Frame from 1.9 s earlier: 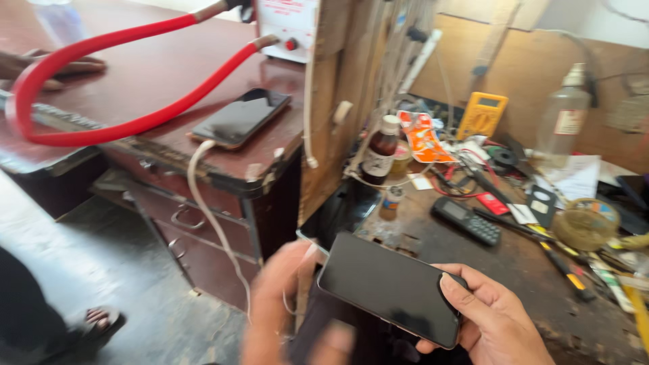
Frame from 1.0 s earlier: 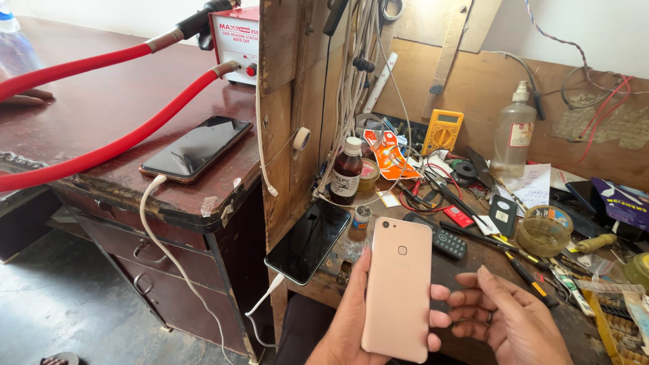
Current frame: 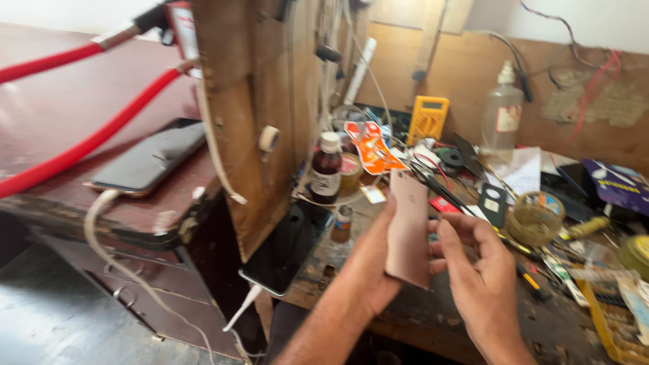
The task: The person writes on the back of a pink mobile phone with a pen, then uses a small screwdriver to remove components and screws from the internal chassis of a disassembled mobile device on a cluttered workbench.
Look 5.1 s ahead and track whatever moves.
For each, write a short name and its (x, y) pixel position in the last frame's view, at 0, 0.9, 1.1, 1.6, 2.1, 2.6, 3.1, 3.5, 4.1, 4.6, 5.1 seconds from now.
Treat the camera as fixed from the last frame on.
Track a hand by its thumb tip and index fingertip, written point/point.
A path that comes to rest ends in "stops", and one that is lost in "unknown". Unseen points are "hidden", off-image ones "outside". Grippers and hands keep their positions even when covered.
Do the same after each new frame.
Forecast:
pink smartphone: (408, 229) (403, 208) (405, 205) (405, 219) (401, 225) (403, 226) (401, 229) (402, 231) (402, 233) (402, 230) (396, 220)
left hand: (387, 195)/(425, 201) (392, 177)/(423, 181) (388, 172)/(426, 184) (382, 183)/(427, 209) (365, 185)/(424, 208) (366, 184)/(425, 209) (363, 187)/(423, 211) (363, 189)/(422, 213) (366, 190)/(424, 215) (364, 187)/(421, 208) (357, 184)/(404, 203)
right hand: (446, 230)/(441, 222) (446, 218)/(451, 214) (448, 220)/(452, 217) (447, 222)/(452, 220) (444, 224)/(448, 223) (443, 224)/(447, 224) (441, 235)/(447, 235) (441, 235)/(448, 238) (442, 236)/(447, 241) (452, 228)/(461, 221) (415, 258)/(458, 210)

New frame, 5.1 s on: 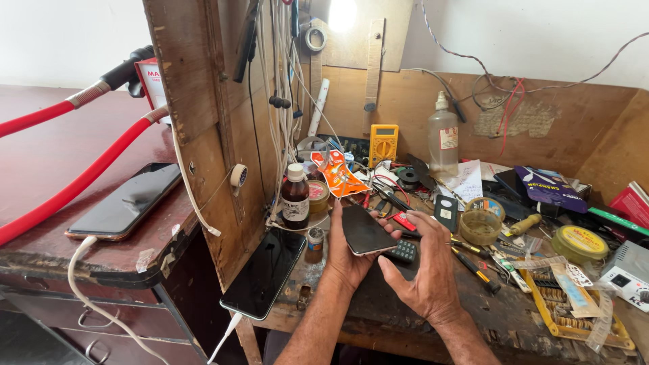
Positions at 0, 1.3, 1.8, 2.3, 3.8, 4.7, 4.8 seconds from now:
pink smartphone: (367, 230) (372, 232) (377, 235) (373, 237) (376, 239) stops
left hand: (330, 202)/(372, 214) (333, 207)/(386, 215) (341, 206)/(394, 217) (344, 201)/(393, 224) (338, 202)/(395, 226) (343, 207)/(393, 218) (341, 205)/(392, 216)
right hand: (383, 260)/(412, 215) (406, 240)/(414, 221) (417, 234)/(420, 224) (417, 234)/(419, 226) (414, 235)/(416, 232) (413, 233)/(410, 233) (411, 237)/(410, 235)

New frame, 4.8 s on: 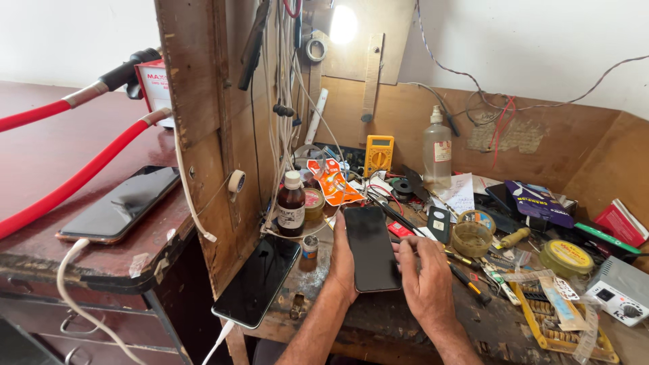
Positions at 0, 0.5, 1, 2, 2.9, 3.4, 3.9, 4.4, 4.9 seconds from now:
pink smartphone: (372, 248) (381, 218) (381, 206) (413, 196) (384, 213) (359, 215) (356, 213) (354, 224) (365, 233)
black marker pen: hidden hidden hidden hidden hidden (414, 243) (414, 243) (412, 233) (410, 223)
black pen cap: hidden hidden hidden hidden hidden (394, 232) (394, 232) (397, 218) (399, 205)
left hand: (335, 214)/(386, 225) (352, 200)/(386, 204) (349, 189)/(385, 188) (376, 199)/(385, 194) (370, 211)/(374, 196) (344, 193)/(371, 194) (341, 187)/(371, 185) (348, 203)/(375, 203) (369, 206)/(401, 205)
right hand: (404, 247)/(403, 244) (388, 244)/(404, 217) (375, 229)/(398, 204) (429, 195)/(410, 197) (377, 240)/(390, 222) (448, 233)/(445, 230) (462, 229)/(462, 224) (432, 218)/(436, 212) (418, 222)/(408, 239)

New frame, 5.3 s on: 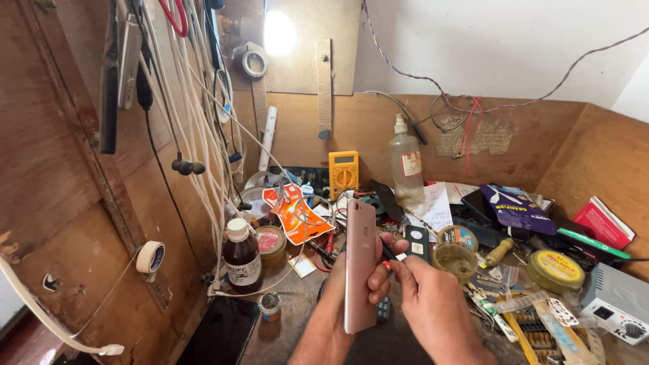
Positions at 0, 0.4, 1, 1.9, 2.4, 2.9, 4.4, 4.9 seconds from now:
pink smartphone: (360, 266) (360, 256) (368, 250) (402, 247) (377, 242) (370, 234) (363, 230) (365, 230)
black marker pen: (396, 260) (396, 257) (436, 219) (456, 224) (451, 249) (412, 256) (386, 256) (386, 262)
black pen cap: (386, 250) (385, 245) (398, 269) (370, 279) (353, 277) hidden (349, 323) (349, 323)
left hand: (371, 237)/(385, 238) (374, 235)/(383, 238) (387, 249)/(401, 259) (356, 241)/(384, 253) (353, 249)/(364, 239) (345, 245)/(358, 235) (350, 252)/(347, 232) (351, 253)/(347, 234)
right hand: (399, 265)/(403, 275) (398, 259)/(397, 275) (416, 228)/(414, 232) (434, 222)/(437, 228) (455, 242)/(448, 226) (401, 257)/(404, 235) (367, 251)/(369, 241) (367, 255)/(369, 247)

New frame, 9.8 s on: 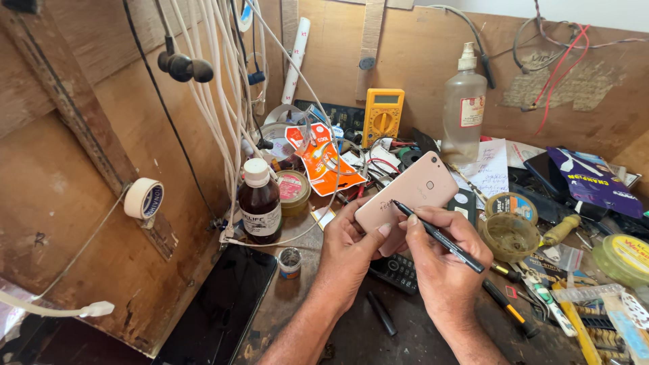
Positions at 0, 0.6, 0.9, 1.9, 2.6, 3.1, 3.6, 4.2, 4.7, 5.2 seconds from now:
black marker pen: (438, 236) (429, 243) (440, 236) (449, 232) (450, 232) (456, 231) (457, 231) (453, 225) stops
right hand: (413, 223)/(419, 214) (404, 230)/(409, 221) (412, 224)/(416, 216) (421, 219)/(428, 211) (422, 219)/(427, 213) (428, 213)/(436, 209) (431, 216)/(437, 211) (429, 214)/(435, 207) stops

